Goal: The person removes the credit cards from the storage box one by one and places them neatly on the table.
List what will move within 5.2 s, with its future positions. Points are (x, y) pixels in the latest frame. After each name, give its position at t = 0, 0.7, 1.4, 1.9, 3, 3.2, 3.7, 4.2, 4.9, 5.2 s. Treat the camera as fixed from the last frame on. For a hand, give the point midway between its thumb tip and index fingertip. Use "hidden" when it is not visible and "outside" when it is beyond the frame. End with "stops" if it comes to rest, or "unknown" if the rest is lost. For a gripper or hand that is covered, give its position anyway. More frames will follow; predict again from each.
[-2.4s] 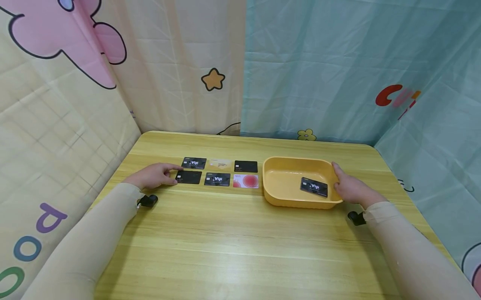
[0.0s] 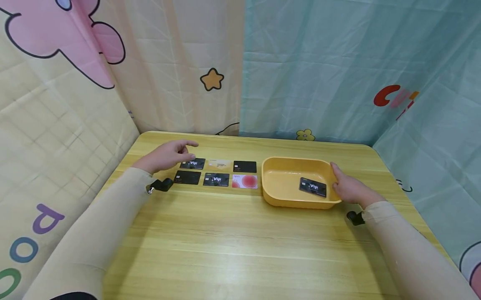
left hand: (194, 152) (263, 151) (298, 159) (309, 169) (307, 187) stops

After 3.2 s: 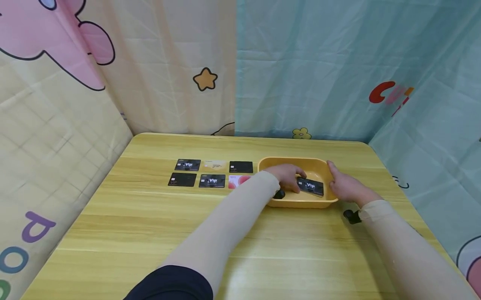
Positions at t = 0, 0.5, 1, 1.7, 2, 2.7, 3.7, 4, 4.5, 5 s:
black VIP card: (310, 186) (310, 186) (310, 186) (311, 186) (311, 186) (311, 185) (311, 183) (311, 183) (313, 182) (315, 175)
left hand: (303, 186) (303, 185) (303, 186) (303, 185) (303, 185) (303, 183) (304, 181) (304, 180) (305, 178) (307, 173)

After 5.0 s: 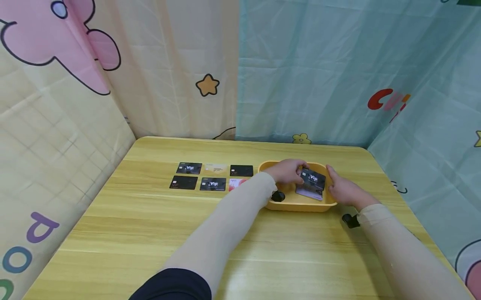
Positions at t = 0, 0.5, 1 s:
black VIP card: (313, 178) (312, 169) (295, 163)
left hand: (306, 176) (303, 167) (285, 161)

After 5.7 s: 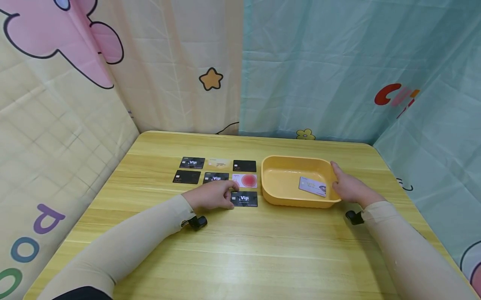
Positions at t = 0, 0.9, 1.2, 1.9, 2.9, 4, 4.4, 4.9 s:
left hand: (236, 201) (236, 201) (236, 201) (252, 167) (311, 160) (307, 186) stops

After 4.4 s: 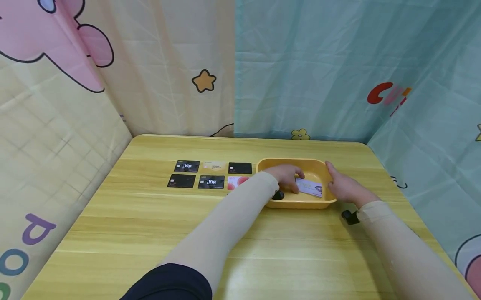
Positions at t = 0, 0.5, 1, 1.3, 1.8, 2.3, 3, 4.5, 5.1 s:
pale lavender patterned card: (309, 187) (309, 188) (310, 187) (310, 187) (309, 187) (309, 186) (310, 185) (310, 175) (302, 169)
left hand: (302, 186) (301, 187) (302, 187) (302, 187) (302, 186) (301, 183) (300, 182) (301, 171) (294, 164)

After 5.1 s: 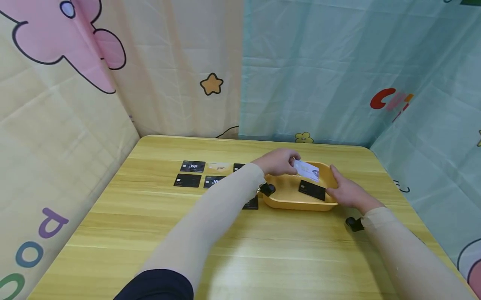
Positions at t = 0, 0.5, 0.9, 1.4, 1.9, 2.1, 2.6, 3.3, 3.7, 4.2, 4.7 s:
pale lavender patterned card: (306, 170) (294, 165) (277, 164) (254, 170) (229, 181) (220, 186) (214, 194) stops
left hand: (298, 166) (285, 162) (268, 163) (244, 169) (218, 180) (210, 186) (203, 194) (203, 199) stops

